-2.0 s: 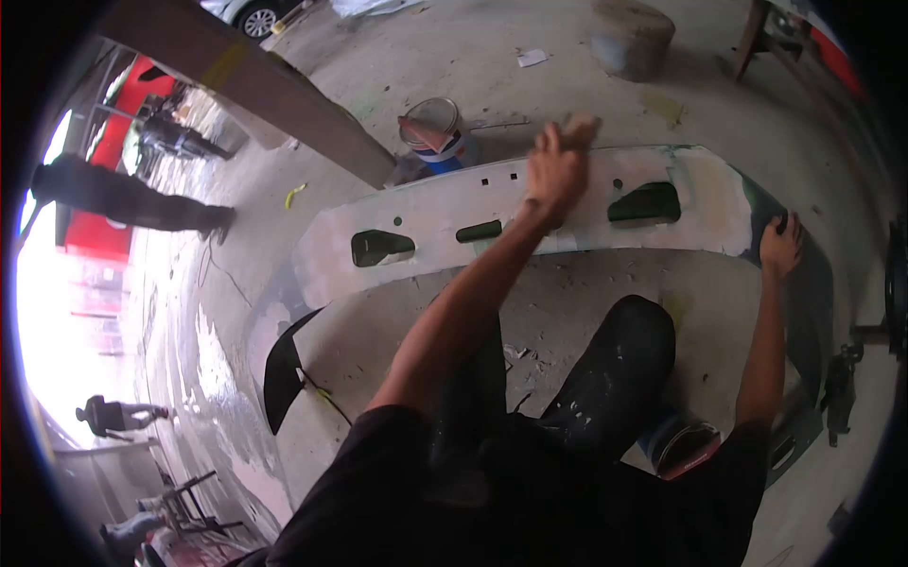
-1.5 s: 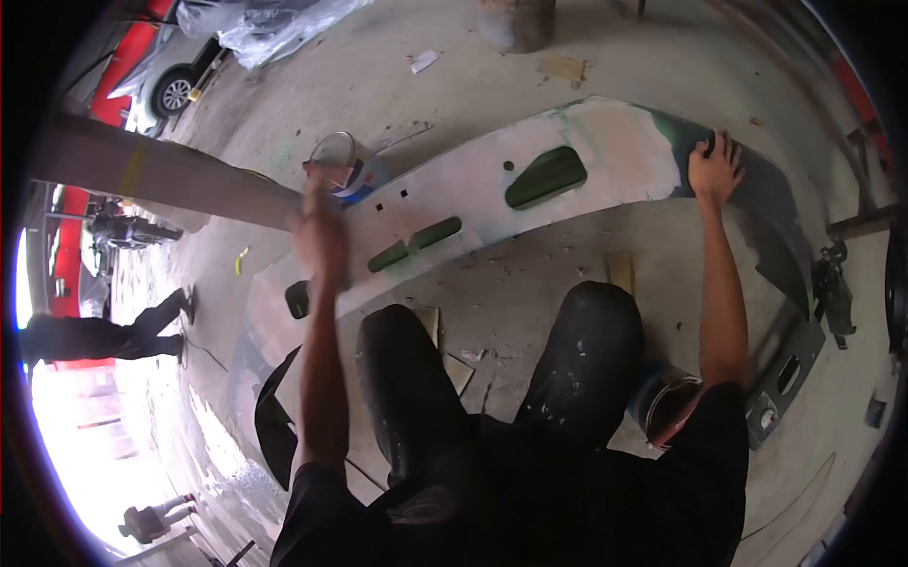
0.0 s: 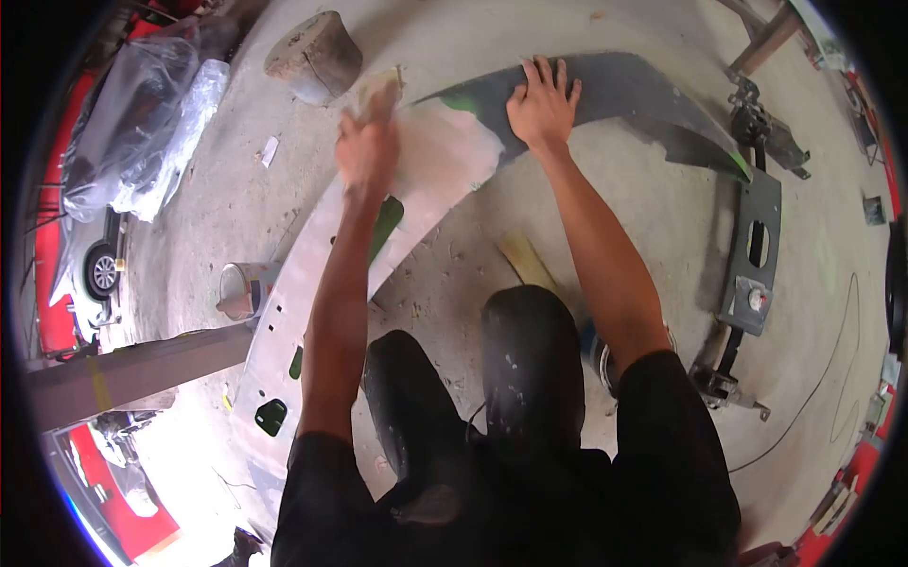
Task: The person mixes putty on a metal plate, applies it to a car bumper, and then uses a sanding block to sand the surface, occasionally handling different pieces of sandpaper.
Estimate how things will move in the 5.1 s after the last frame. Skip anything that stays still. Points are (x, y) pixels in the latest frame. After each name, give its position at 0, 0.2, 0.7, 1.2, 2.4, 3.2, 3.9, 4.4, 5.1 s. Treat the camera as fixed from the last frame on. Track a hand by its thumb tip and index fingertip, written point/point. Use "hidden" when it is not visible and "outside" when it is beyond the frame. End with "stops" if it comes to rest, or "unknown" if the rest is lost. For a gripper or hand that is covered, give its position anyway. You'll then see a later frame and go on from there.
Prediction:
rectangular sanding block: (375, 111) (426, 191) (445, 179) (437, 203) (395, 271) (447, 153) (385, 252) (404, 194) (391, 281)
left hand: (391, 132)/(378, 99) (433, 202)/(437, 164) (445, 202)/(458, 162) (441, 218)/(462, 183) (399, 282)/(407, 248) (449, 183)/(459, 149) (393, 268)/(399, 234) (409, 217)/(412, 178) (400, 283)/(402, 245)
right hand: (525, 85)/(528, 60) (528, 87)/(529, 60) (563, 77)/(567, 50) (583, 67)/(581, 46) (580, 66)/(583, 50) (580, 67)/(583, 52) (578, 65)/(577, 43) stops

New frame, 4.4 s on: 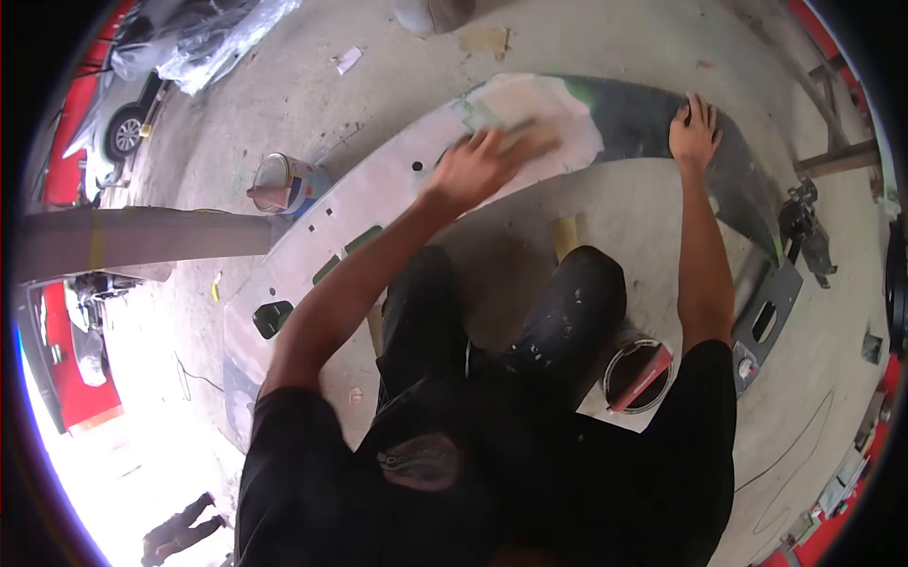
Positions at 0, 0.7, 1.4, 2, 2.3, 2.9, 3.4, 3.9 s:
rectangular sanding block: (511, 150) (467, 223) (478, 91) (503, 170) (491, 81) (511, 158) (507, 157) (526, 112)
left hand: (505, 173)/(527, 140) (473, 229)/(493, 195) (488, 114)/(489, 84) (509, 170)/(520, 135) (502, 105)/(500, 72) (511, 168)/(524, 130) (507, 168)/(519, 131) (532, 129)/(543, 95)

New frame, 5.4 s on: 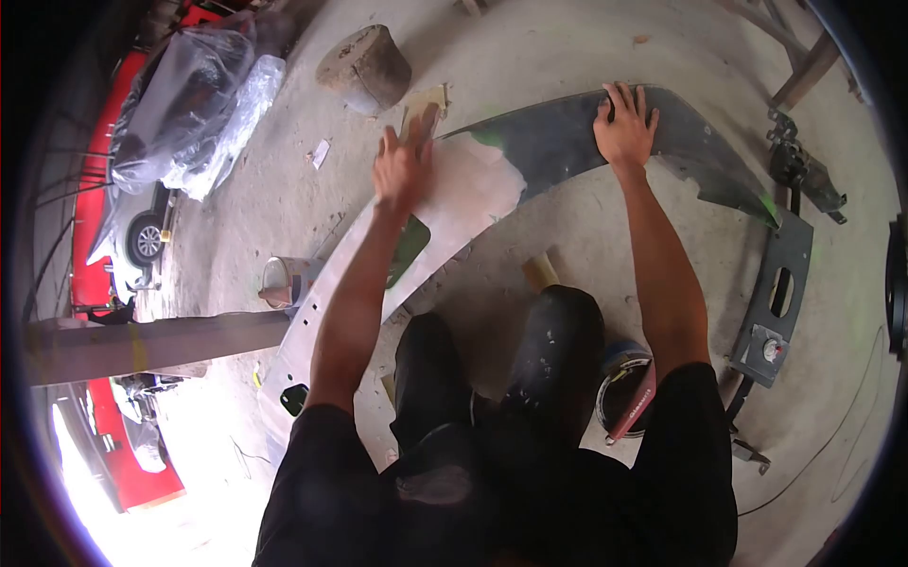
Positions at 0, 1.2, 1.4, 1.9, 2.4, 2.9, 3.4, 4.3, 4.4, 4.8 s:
rectangular sanding block: (417, 139) (352, 198) (362, 300) (350, 263) (334, 224) (338, 219) (335, 252) (321, 298) (300, 342) (349, 211)
putty-coated car bumper: (345, 269) (370, 287) (362, 291) (383, 294) (377, 289) (380, 291) (385, 294) (405, 286) (406, 287) (418, 289)
left hand: (432, 156)/(420, 126) (364, 215)/(355, 193) (370, 304)/(361, 278) (359, 280)/(347, 263) (348, 247)/(338, 230) (350, 241)/(341, 223) (345, 272)/(338, 245) (327, 313)/(322, 293) (308, 353)/(304, 333) (369, 228)/(365, 195)

